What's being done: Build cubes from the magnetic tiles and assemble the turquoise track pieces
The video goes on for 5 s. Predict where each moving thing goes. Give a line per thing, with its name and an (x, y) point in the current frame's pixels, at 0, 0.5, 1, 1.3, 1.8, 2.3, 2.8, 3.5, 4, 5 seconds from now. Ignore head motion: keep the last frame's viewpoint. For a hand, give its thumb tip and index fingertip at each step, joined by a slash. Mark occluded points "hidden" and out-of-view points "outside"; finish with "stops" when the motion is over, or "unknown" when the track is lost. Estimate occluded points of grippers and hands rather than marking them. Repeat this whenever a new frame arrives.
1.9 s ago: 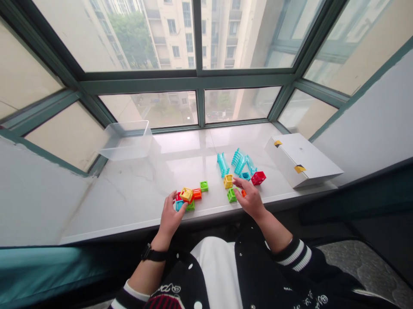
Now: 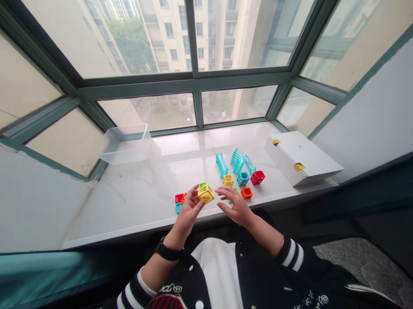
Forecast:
yellow magnetic cube: (206, 194) (205, 193) (212, 199) (215, 197) (232, 177) (229, 175) stops
left hand: (204, 199)/(199, 185) (201, 195)/(201, 189) (205, 195)/(209, 193) (207, 193)/(210, 193) (215, 187)/(216, 183) (222, 180)/(221, 177) (224, 181)/(225, 177) (225, 182)/(225, 178) (230, 186)/(227, 178) (231, 188)/(226, 178)
right hand: (219, 203)/(215, 191) (220, 201)/(216, 187) (214, 206)/(210, 191) (217, 205)/(213, 190) (234, 182)/(233, 170) (233, 179)/(228, 169) (233, 180)/(227, 170) (232, 182)/(227, 171) stops

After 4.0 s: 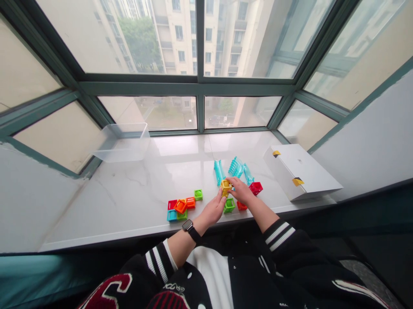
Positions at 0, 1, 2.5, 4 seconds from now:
left hand: (226, 197)/(223, 188) (228, 199)/(222, 187) (167, 204)/(165, 198) (184, 210)/(180, 204)
right hand: (229, 191)/(224, 179) (229, 191)/(221, 178) (233, 190)/(228, 174) (243, 201)/(241, 191)

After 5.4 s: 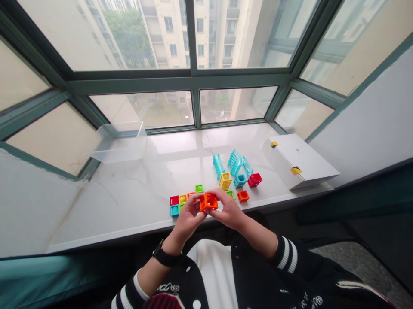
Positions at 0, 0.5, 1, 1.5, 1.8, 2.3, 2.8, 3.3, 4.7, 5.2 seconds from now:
orange magnetic cube: (208, 202) (213, 201) (217, 199) (228, 194) (253, 188) (253, 192) (251, 192) (247, 192) stops
left hand: (207, 210)/(204, 195) (210, 209)/(208, 195) (210, 208)/(209, 196) (215, 208)/(211, 190) (198, 205)/(198, 192) (188, 209)/(187, 197) stops
right hand: (206, 211)/(205, 194) (214, 207)/(211, 196) (210, 211)/(215, 185) (222, 203)/(226, 183) (246, 194)/(251, 181) (248, 196)/(252, 185) (246, 197)/(250, 186) (242, 197)/(245, 186) stops

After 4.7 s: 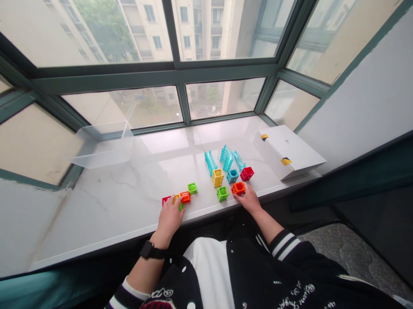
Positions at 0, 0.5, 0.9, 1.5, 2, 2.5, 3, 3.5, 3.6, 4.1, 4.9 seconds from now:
left hand: (181, 208)/(180, 198) (182, 208)/(181, 199) (181, 208)/(181, 198) (182, 208)/(181, 199) (181, 208)/(181, 199) (181, 208)/(181, 199) (181, 208)/(181, 199) (182, 208)/(181, 198) (183, 208)/(181, 197) (181, 210)/(182, 200) (187, 203)/(186, 190)
right hand: (235, 193)/(239, 183) (235, 193)/(239, 182) (236, 193)/(240, 181) (248, 187)/(247, 179) (255, 180)/(250, 172) (254, 182)/(249, 172) (253, 180)/(248, 171) (222, 187)/(215, 182) (207, 194)/(199, 189) (193, 200)/(193, 193) (200, 202)/(199, 194)

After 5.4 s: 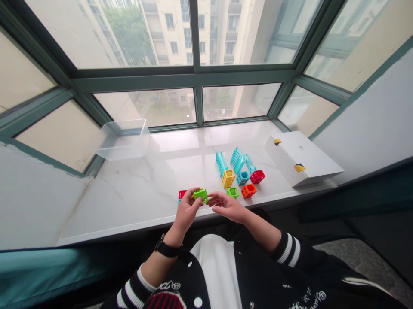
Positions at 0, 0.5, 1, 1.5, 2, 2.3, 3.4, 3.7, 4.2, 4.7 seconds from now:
green magnetic cube: (201, 196) (207, 198) (217, 194) (244, 186) (243, 188) (235, 189) stops
left hand: (202, 196)/(200, 190) (208, 197)/(207, 192) (219, 194)/(218, 189) (223, 199)/(221, 188) (232, 200)/(229, 186) (231, 197)/(229, 189) (232, 197)/(231, 190) (232, 197)/(231, 190) (230, 199)/(230, 190) (191, 196)/(191, 191)
right hand: (212, 209)/(208, 197) (210, 208)/(207, 190) (218, 201)/(217, 183) (240, 192)/(247, 176) (240, 193)/(244, 179) (234, 193)/(236, 180) stops

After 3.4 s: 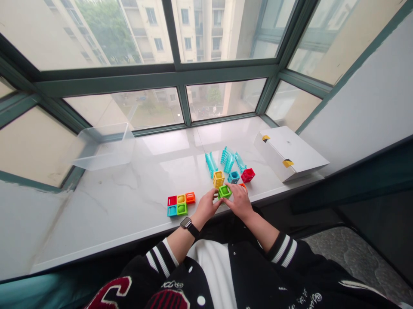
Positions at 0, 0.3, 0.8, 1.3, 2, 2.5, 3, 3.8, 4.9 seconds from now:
blue magnetic cube: (172, 210) (172, 210) (172, 210) (172, 210) (172, 210) (173, 211) (180, 211) (182, 211) (177, 211)
left hand: (223, 200)/(222, 192) (223, 200)/(222, 192) (222, 201)/(221, 192) (180, 203)/(180, 198) (170, 211)/(168, 203) (176, 216)/(175, 205) (182, 217)/(184, 212) (179, 217)/(183, 217) (171, 210)/(172, 210)
right hand: (224, 196)/(225, 184) (224, 195)/(225, 184) (224, 196)/(225, 184) (224, 196)/(225, 184) (224, 196)/(228, 181) (209, 210)/(201, 207) (193, 220)/(186, 207) (193, 219)/(185, 204) (195, 218)/(187, 202)

